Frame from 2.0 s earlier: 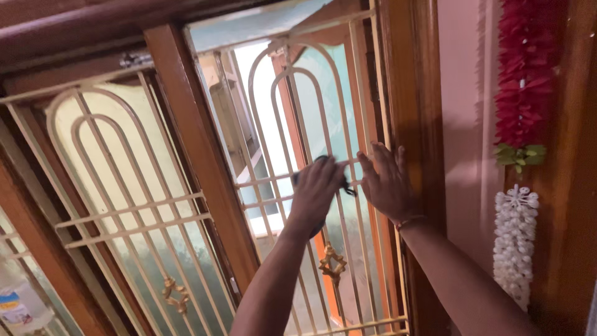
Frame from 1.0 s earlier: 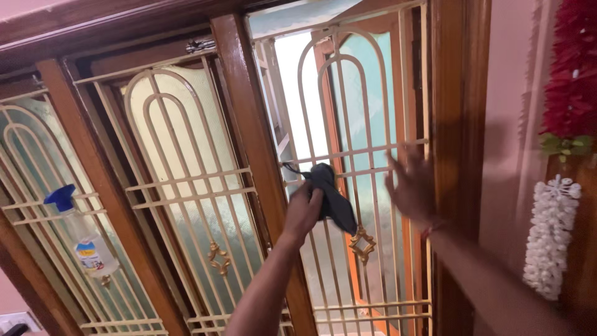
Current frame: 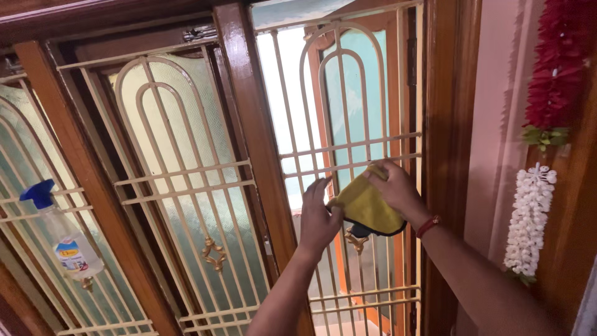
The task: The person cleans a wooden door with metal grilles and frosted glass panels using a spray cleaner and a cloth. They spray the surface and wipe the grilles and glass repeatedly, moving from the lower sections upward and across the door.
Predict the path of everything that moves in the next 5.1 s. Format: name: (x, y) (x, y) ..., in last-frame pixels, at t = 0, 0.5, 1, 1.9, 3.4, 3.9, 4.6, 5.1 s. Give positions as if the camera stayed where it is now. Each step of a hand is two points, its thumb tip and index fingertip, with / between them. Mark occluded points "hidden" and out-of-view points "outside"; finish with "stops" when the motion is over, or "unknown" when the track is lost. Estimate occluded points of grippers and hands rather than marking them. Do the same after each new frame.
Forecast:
yellow and dark gray cleaning cloth: (368, 205) (353, 212) (305, 168) (321, 171) (340, 185) (345, 223) (367, 214) (379, 203)
left hand: (334, 203)/(328, 179) (347, 193)/(356, 200) (295, 172)/(294, 154) (298, 179)/(303, 158) (310, 198)/(312, 179) (312, 199)/(314, 180) stops
right hand: (364, 172)/(368, 171) (350, 215)/(355, 182) (308, 178)/(296, 166) (325, 182)/(317, 165) (341, 188)/(347, 178) (351, 230)/(340, 223) (372, 220)/(364, 211) (379, 219)/(372, 205)

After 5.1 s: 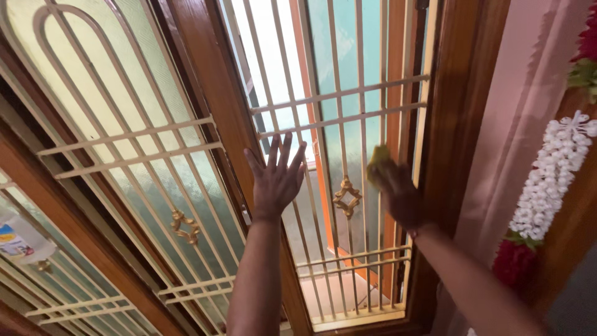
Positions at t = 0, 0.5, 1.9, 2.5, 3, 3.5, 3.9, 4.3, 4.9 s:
yellow and dark gray cleaning cloth: (379, 164) (398, 114) (379, 175) (383, 203) (369, 177) (370, 257) (346, 139) (350, 194) (339, 198)
left hand: (305, 164)/(304, 142) (304, 160)/(303, 136) (328, 201)/(313, 175) (327, 200)/(312, 175) (327, 204)/(313, 178) (328, 201)/(312, 176) (317, 197)/(316, 171) (317, 193)/(315, 164) (313, 190)/(311, 163)
right hand: (378, 182)/(371, 168) (398, 126)/(390, 107) (370, 187)/(371, 172) (382, 213)/(377, 194) (369, 194)/(358, 180) (375, 257)/(365, 257) (353, 147)/(335, 133) (359, 200)/(344, 191) (346, 212)/(332, 202)

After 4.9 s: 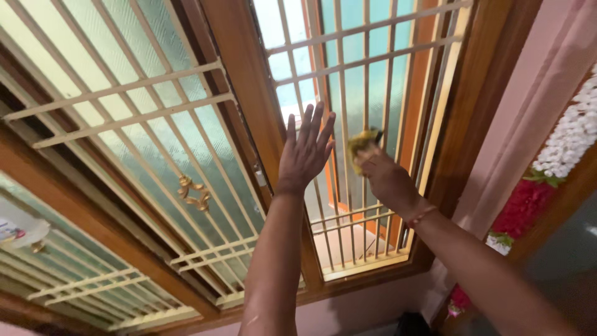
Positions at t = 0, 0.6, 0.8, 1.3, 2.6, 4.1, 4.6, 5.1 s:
yellow and dark gray cleaning cloth: (363, 147) (350, 100) (356, 143) (345, 92) (332, 152) (348, 205) (369, 200) (422, 129)
left hand: (334, 140)/(332, 109) (328, 138)/(326, 109) (325, 138)/(326, 110) (319, 137)/(324, 110) (317, 136)/(319, 111) (340, 217)/(333, 196) (342, 223)/(351, 204) (347, 228)/(350, 206)
right hand: (371, 162)/(356, 152) (353, 121)/(339, 100) (360, 167)/(349, 157) (330, 109)/(324, 90) (323, 168)/(325, 153) (354, 212)/(344, 208) (369, 209)/(364, 203) (415, 135)/(422, 118)

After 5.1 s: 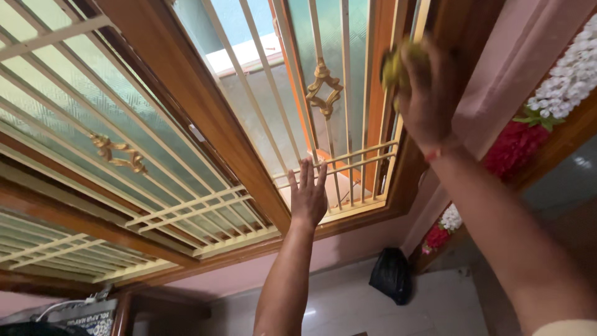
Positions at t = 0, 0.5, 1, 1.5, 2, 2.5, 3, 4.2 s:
yellow and dark gray cleaning cloth: (403, 67) (377, 148) (302, 183) (383, 156) (338, 176) (379, 24) (366, 141) (337, 163)
left hand: (320, 188)/(323, 163) (318, 194)/(321, 166) (282, 200)/(287, 177) (288, 202)/(296, 180) (296, 198)/(303, 182) (285, 123)/(296, 94) (295, 104)/(289, 67) (294, 189)/(293, 164)
right hand: (396, 76)/(403, 50) (380, 155)/(372, 142) (291, 197)/(281, 184) (382, 165)/(378, 159) (343, 188)/(331, 175) (394, 14)/outside (364, 160)/(350, 148) (333, 164)/(336, 153)

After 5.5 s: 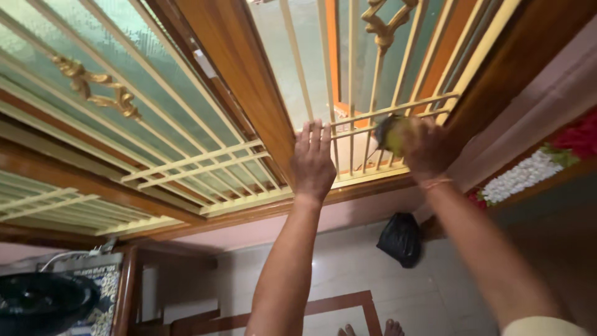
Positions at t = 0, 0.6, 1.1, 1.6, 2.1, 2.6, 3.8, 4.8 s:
yellow and dark gray cleaning cloth: (394, 134) (446, 100) (437, 152) (399, 118) outside (430, 100) (440, 104) (380, 127)
left hand: (322, 147)/(326, 124) (431, 144)/(417, 91) (347, 123)/(347, 87) (350, 122)/(344, 88) (350, 124)/(345, 91) (355, 126)/(342, 91) (355, 122)/(343, 91) (352, 123)/(342, 96)
right hand: (401, 137)/(401, 122) (457, 103)/(463, 80) (416, 132)/(403, 127) (397, 134)/(383, 129) (419, 9)/outside (445, 104)/(443, 65) (443, 107)/(447, 98) (371, 142)/(366, 125)

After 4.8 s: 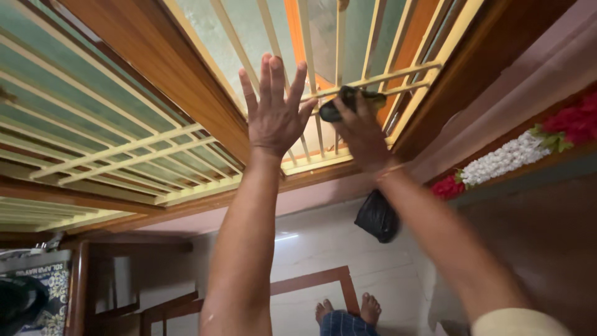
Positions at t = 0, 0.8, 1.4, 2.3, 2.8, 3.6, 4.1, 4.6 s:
yellow and dark gray cleaning cloth: (349, 104) (356, 87) (313, 116) (345, 152) (328, 148) (361, 152) (310, 147) (366, 139)
left hand: (316, 100)/(300, 66) (283, 114)/(299, 89) (302, 117)/(301, 92) (305, 127)/(305, 106) (290, 130)/(302, 108) (292, 143)/(304, 120) (303, 188)/(309, 166) (300, 193)/(300, 174)
right hand: (340, 121)/(332, 101) (350, 103)/(346, 87) (285, 156)/(277, 137) (351, 160)/(346, 156) (321, 156)/(327, 148) (371, 151)/(368, 135) (314, 172)/(309, 164) (369, 142)/(374, 128)

